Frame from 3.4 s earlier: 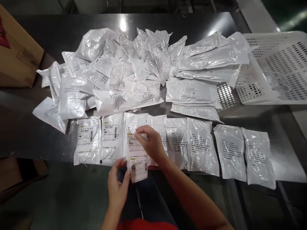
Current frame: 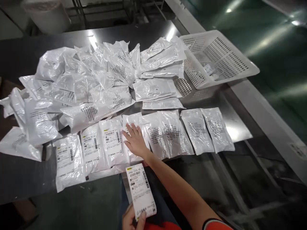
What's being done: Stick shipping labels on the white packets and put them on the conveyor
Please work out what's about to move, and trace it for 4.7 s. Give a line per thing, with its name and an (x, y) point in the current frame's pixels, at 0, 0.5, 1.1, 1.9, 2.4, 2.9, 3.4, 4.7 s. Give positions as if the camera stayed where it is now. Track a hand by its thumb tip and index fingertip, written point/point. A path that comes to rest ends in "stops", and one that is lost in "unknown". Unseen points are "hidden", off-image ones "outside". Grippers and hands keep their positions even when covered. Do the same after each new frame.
strip of shipping labels: (146, 185) (143, 181) (169, 158) (176, 156) (186, 181) (185, 178) (184, 175) (189, 159)
shipping label: (146, 182) (143, 182) (170, 158) (176, 155) (158, 134) (155, 136) stops
shipping label: hidden hidden hidden hidden (182, 172) (182, 174) (182, 175) (186, 160)
right hand: (126, 140)/(122, 130) (145, 156)/(139, 153) (159, 140)/(159, 142) (169, 138)/(170, 139) (150, 124)/(150, 121) (144, 139)/(142, 126) (189, 148)/(176, 145) (184, 142)/(179, 132)

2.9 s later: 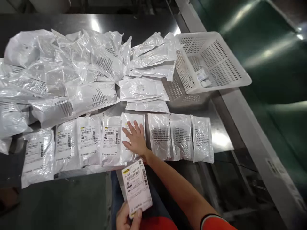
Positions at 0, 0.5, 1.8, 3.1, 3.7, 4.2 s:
strip of shipping labels: (153, 185) (150, 182) (161, 166) (166, 188) (166, 191) (211, 179)
shipping label: (152, 179) (149, 182) (160, 166) (158, 137) stops
shipping label: hidden hidden hidden (165, 183) (166, 190) (211, 179)
right hand: (122, 140)/(122, 127) (158, 156)/(148, 151) (162, 148)/(159, 137) (149, 139)/(147, 127) (166, 174)/(166, 171) (211, 170)/(214, 174)

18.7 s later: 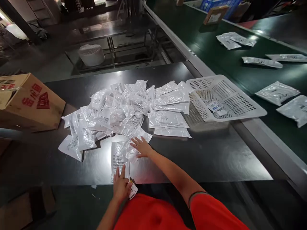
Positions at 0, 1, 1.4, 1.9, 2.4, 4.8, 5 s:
strip of shipping labels: (131, 190) (133, 192) (140, 194) (139, 186) (139, 187) (155, 190) (155, 188)
white packet: (137, 142) (137, 159) (142, 163) stops
white packet: hidden (167, 119) (168, 120) (173, 129) (187, 163) (153, 159) (153, 159)
white packet: hidden hidden (168, 126) (169, 133) (172, 135) (216, 169) (197, 164)
white packet: (172, 132) (172, 132) (172, 132) (167, 138) (172, 140) (221, 163) (198, 168)
left hand: (129, 182)/(129, 187) (131, 183)/(129, 188) (139, 185)/(139, 187) (135, 176)/(135, 169) (136, 177)/(138, 178) (156, 179)/(154, 183) (156, 179)/(155, 183)
right hand: (136, 156)/(130, 144) (131, 172)/(134, 160) (167, 135)/(165, 123) (174, 142)/(169, 133) (174, 146)/(171, 139) (200, 149)/(198, 148) (186, 143)/(181, 138)

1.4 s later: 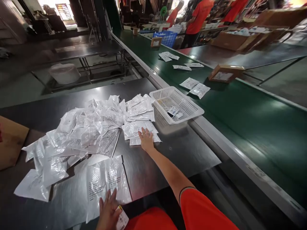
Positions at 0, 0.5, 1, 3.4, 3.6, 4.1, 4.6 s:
strip of shipping labels: (121, 218) (121, 208) (121, 210) (137, 207) (136, 205) stops
white packet: (140, 130) (144, 137) (157, 168) (131, 172) stops
white packet: (141, 135) (143, 142) (142, 144) (178, 168) (166, 166) (157, 161) (154, 162)
white packet: (145, 141) (141, 147) (142, 149) (180, 161) (167, 170) (162, 156) (176, 156)
left hand: (120, 208)/(120, 210) (115, 199)/(116, 190) (116, 200)/(119, 199) (136, 194)/(135, 200) stops
right hand: (141, 144)/(138, 133) (148, 149)/(143, 142) (144, 154)/(142, 148) (164, 152)/(162, 152) (154, 149)/(150, 145) (167, 164)/(169, 155) (157, 172)/(156, 159)

